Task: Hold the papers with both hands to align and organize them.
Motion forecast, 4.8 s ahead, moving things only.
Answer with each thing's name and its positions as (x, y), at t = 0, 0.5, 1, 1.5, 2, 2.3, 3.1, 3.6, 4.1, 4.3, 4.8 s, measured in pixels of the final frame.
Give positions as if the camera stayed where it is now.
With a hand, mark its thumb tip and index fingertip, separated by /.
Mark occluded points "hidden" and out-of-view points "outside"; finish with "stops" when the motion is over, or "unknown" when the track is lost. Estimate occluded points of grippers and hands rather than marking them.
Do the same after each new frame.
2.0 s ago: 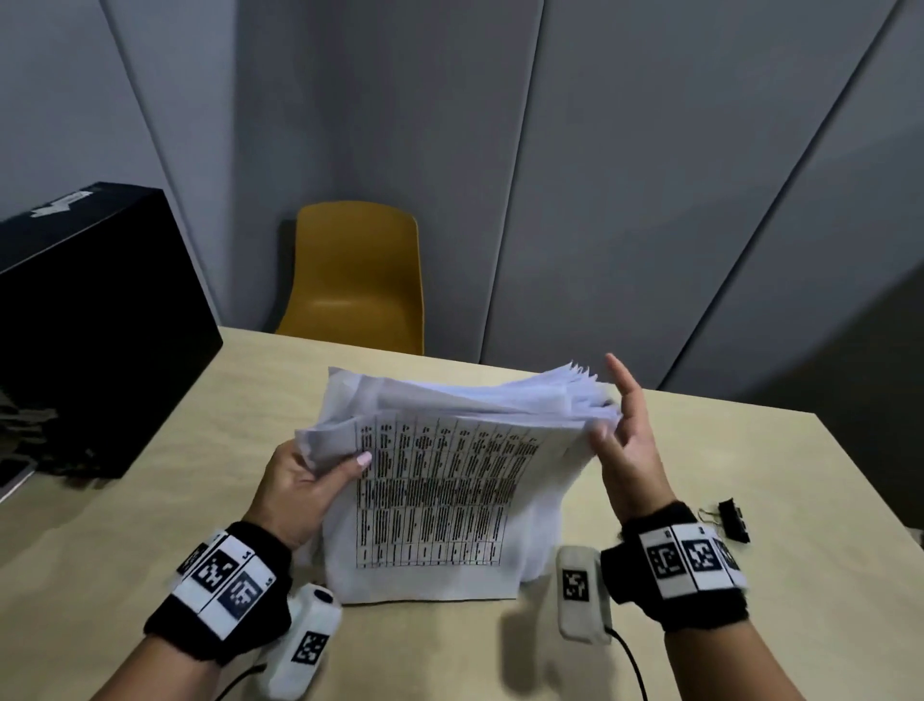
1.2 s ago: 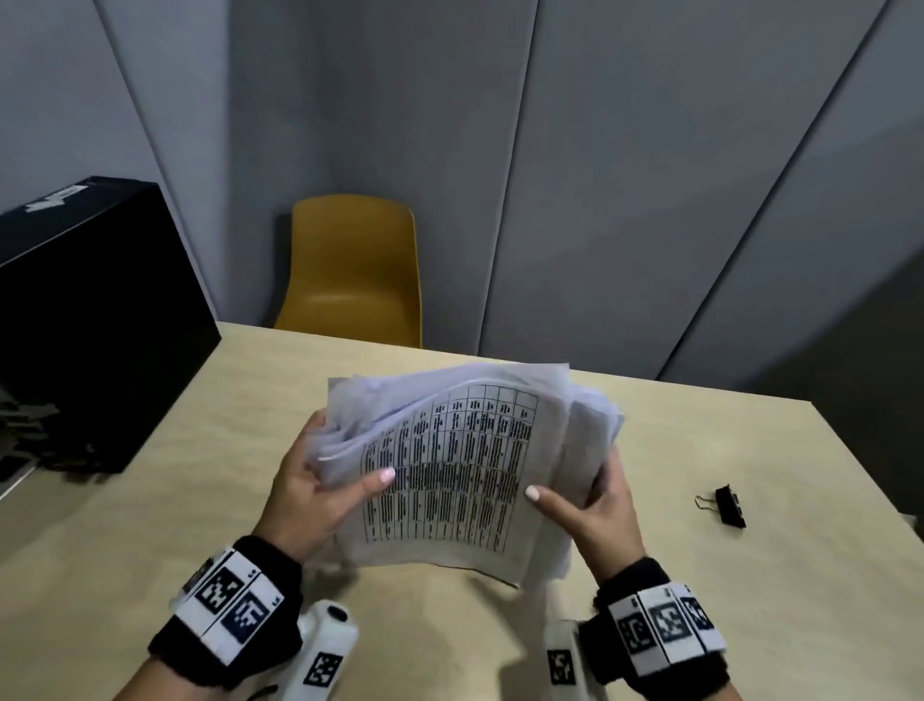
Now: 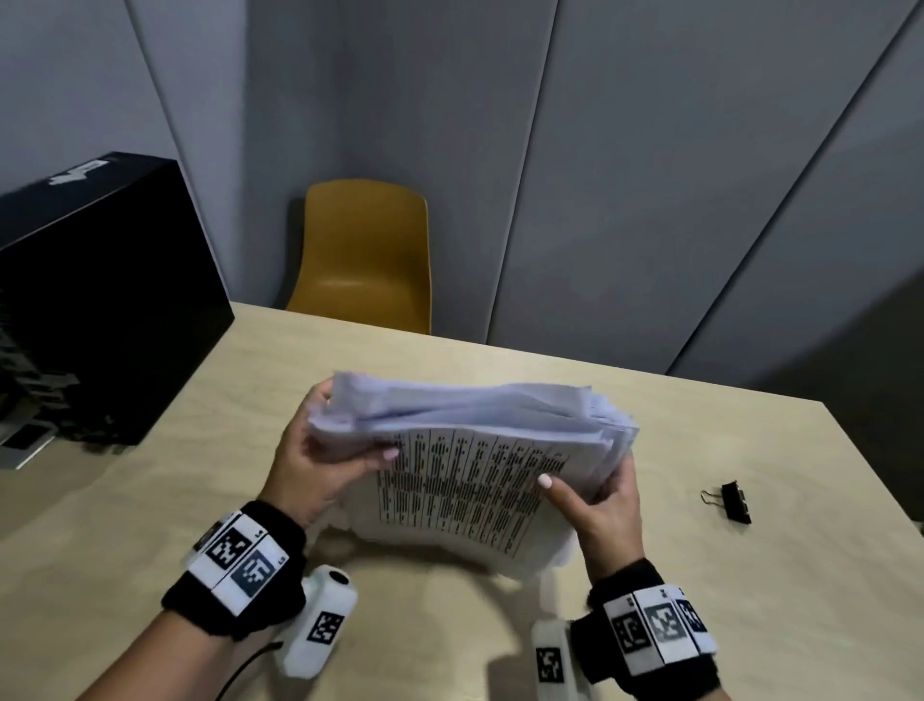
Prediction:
stack of printed white papers: (465, 477) (469, 484) (471, 476) (473, 476) (471, 475) (471, 474) (476, 460) (479, 471) (475, 472) (464, 469) (467, 473)
left hand: (407, 460)/(372, 386) (406, 474)/(376, 393) (408, 451)/(411, 433) (401, 423)/(390, 364) (392, 431)/(396, 363) (394, 436)/(374, 358) (403, 437)/(411, 430) (415, 459)/(415, 424) (405, 469)/(403, 419) (419, 440)/(400, 413) (430, 449)/(389, 407)
right hand: (532, 491)/(570, 439) (524, 492)/(545, 453) (526, 487)/(540, 455) (552, 455)/(585, 392) (531, 454)/(580, 366) (545, 459)/(596, 382) (548, 463)/(553, 451) (593, 492)/(599, 482) (561, 469)/(629, 383) (529, 445)/(553, 408) (531, 476)/(550, 444)

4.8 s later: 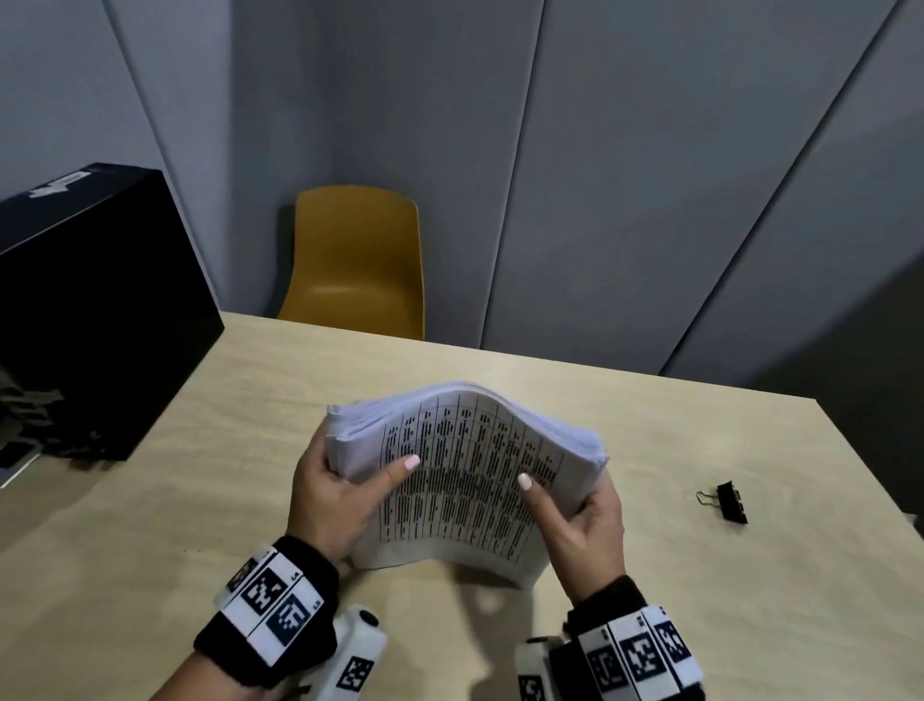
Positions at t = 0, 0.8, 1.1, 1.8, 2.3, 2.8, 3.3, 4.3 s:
stack of printed white papers: (459, 480) (460, 488) (461, 489) (461, 483) (458, 488) (463, 481) (459, 479) (461, 459)
left hand: (421, 456)/(379, 415) (354, 398)/(350, 387) (354, 390)/(352, 386) (356, 380)/(359, 385) (393, 462)/(378, 414) (398, 473)/(389, 481) (393, 481)/(379, 509) (385, 481)/(369, 465)
right hand: (524, 481)/(542, 448) (584, 416)/(567, 437) (580, 409)/(573, 444) (587, 410)/(577, 446) (528, 473)/(552, 427) (516, 495)/(519, 482) (510, 511)/(553, 461) (544, 504)/(550, 481)

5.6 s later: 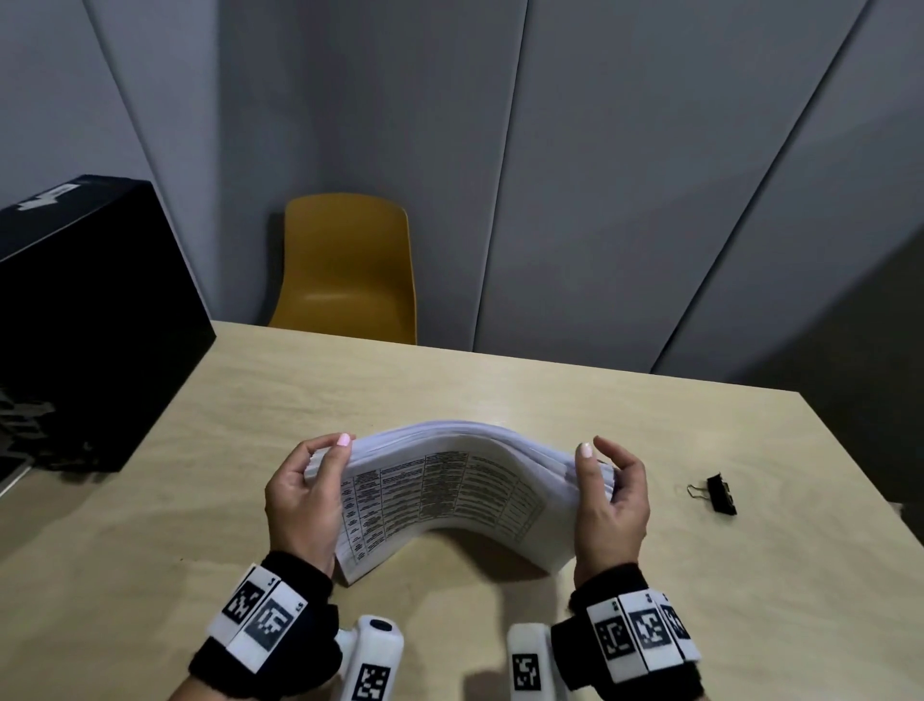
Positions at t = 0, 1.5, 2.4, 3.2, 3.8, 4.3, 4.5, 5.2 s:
stack of printed white papers: (453, 483) (453, 478) (435, 489) (425, 479) (432, 481) stops
left hand: (346, 437)/(355, 445) (374, 488)/(364, 453) (335, 460)/(285, 403) (330, 465)/(348, 424) (356, 498)/(349, 469) (362, 506)/(361, 498) (370, 522)/(365, 505) (369, 520)/(374, 507)
right hand: (579, 451)/(592, 441) (547, 513)/(583, 423) (552, 491)/(597, 424) (536, 497)/(517, 438) (525, 499)/(537, 468) (527, 533)/(530, 516) (522, 542)/(529, 521) (537, 503)/(623, 472)

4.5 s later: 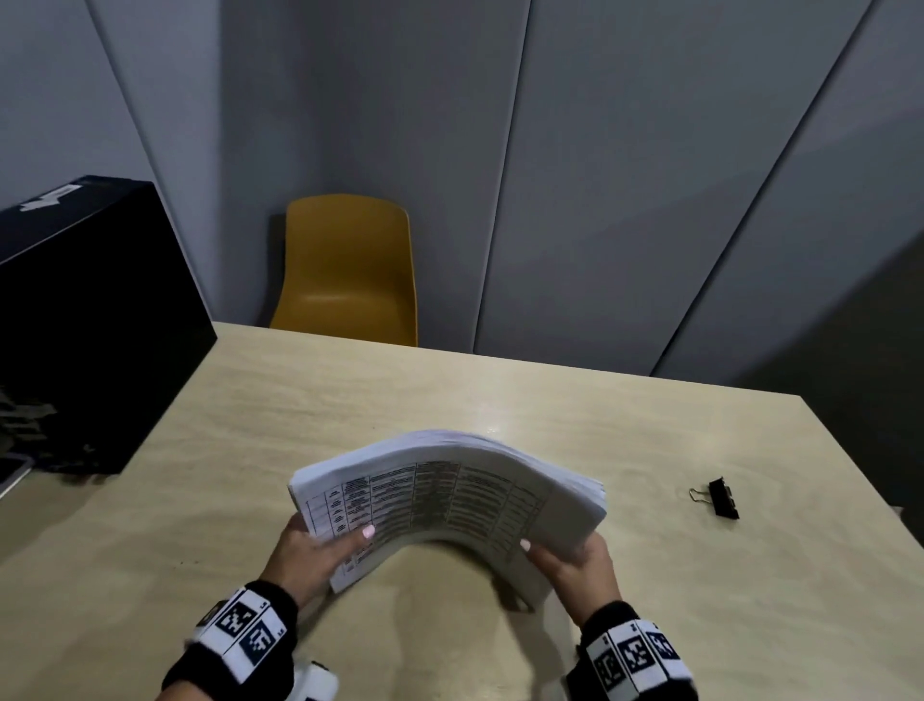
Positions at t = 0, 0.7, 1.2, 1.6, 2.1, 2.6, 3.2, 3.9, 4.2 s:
stack of printed white papers: (439, 491) (436, 487) (485, 489) (468, 478) (467, 485) (465, 489) (462, 491) (465, 495) (470, 493)
left hand: (372, 527)/(368, 510) (372, 526)/(377, 512) (318, 522)/(352, 474) (413, 483)/(417, 455) (399, 448)/(396, 422) (366, 423)/(376, 387) (390, 446)/(412, 390) (406, 475)/(393, 429) (412, 483)/(400, 456)
right hand: (525, 547)/(532, 527) (541, 509)/(626, 477) (549, 503)/(552, 507) (524, 500)/(521, 485) (538, 482)/(547, 459) (587, 437)/(589, 421) (534, 460)/(542, 399) (515, 483)/(527, 449) (526, 488)/(529, 479)

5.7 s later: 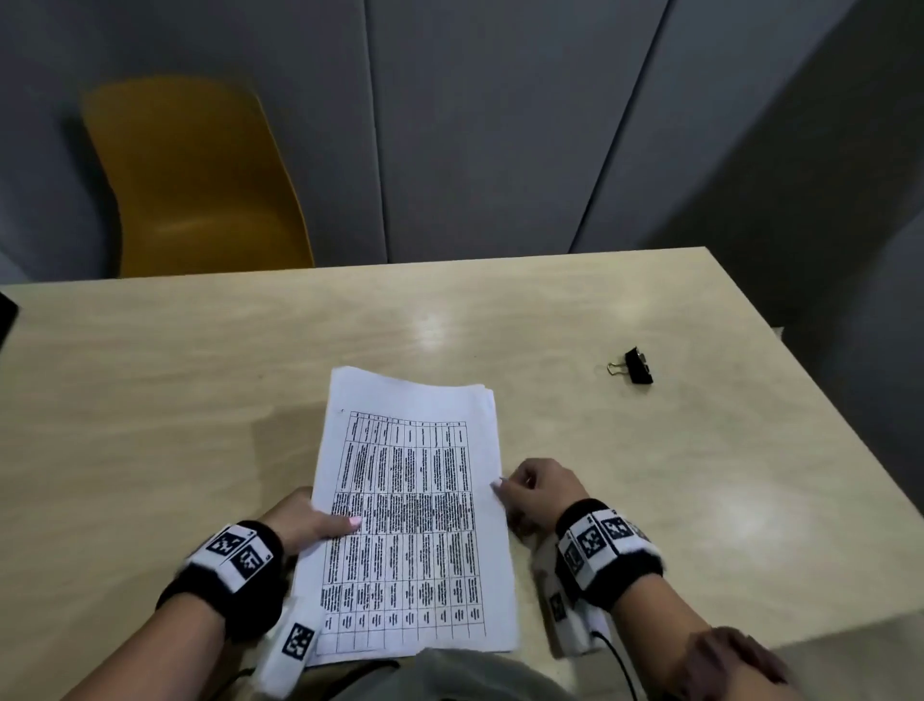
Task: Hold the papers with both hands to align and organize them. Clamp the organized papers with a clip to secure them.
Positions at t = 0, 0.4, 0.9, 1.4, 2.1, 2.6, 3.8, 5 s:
stack of printed white papers: (411, 513) (404, 510) (408, 526) (409, 536) (409, 381) (409, 450) (411, 521) (419, 525)
black binder clip: (637, 367) (637, 367) (637, 367) (637, 367) (637, 367) (637, 367) hidden (442, 485)
left hand: (364, 525)/(355, 507) (370, 532)/(360, 497) (368, 549)/(363, 507) (359, 497)/(357, 481) (360, 391)/(360, 388) (361, 423)/(352, 420) (367, 493)/(351, 483) (364, 507)/(336, 493)
right hand: (495, 480)/(514, 492) (476, 453)/(494, 466) (477, 435)/(465, 451) (467, 469)/(464, 454) (468, 384)/(470, 366) (466, 426)/(475, 402) (596, 357)/(587, 357) (443, 477)/(453, 458)

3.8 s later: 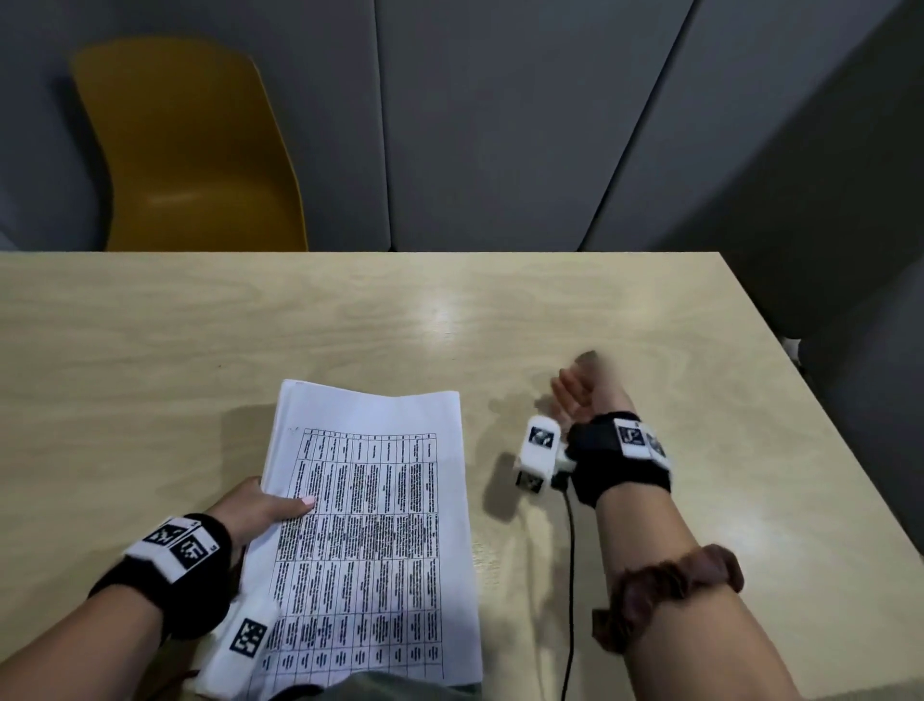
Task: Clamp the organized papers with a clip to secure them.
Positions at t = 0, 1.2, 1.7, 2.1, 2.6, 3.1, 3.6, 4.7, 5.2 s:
stack of printed white papers: (367, 532) (378, 535) (376, 540) (371, 551) (368, 553) (366, 554) (369, 552) (364, 557) (361, 557)
black binder clip: hidden (379, 512) (376, 482) (357, 396) (337, 402) (339, 400) (331, 398) (343, 424) (329, 418)
left hand: (320, 500)/(308, 486) (315, 515)/(297, 492) (319, 507)/(300, 493) (316, 512)/(301, 518) (313, 514)/(300, 510) (313, 517)/(288, 526) (315, 520)/(282, 534) (318, 524)/(310, 522) (318, 525)/(308, 517)
right hand: (581, 370)/(569, 370) (396, 493)/(408, 474) (403, 458)/(407, 432) (381, 371)/(374, 356) (376, 383)/(357, 365) (368, 400)/(360, 363) (354, 390)/(356, 366) (347, 461)/(358, 450) (352, 474)/(351, 422)

